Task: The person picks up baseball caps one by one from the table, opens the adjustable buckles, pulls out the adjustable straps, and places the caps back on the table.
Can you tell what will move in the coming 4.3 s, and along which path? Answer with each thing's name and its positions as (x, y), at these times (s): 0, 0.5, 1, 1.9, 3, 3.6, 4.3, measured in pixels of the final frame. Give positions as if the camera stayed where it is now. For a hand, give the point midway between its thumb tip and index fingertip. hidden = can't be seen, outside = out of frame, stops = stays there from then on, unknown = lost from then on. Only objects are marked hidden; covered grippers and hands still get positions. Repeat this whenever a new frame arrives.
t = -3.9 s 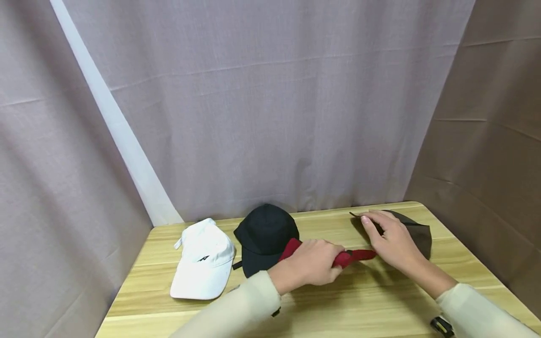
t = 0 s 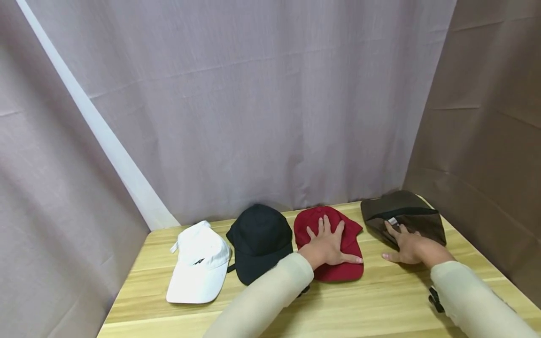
brown baseball cap: hidden (404, 220) (403, 223) (401, 229) (409, 244) (409, 237) (347, 205)

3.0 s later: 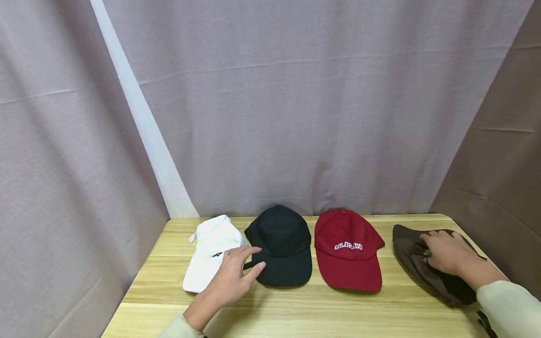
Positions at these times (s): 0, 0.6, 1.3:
brown baseball cap: (434, 264) (437, 257) (375, 215)
right hand: (430, 246) (437, 228) (379, 191)

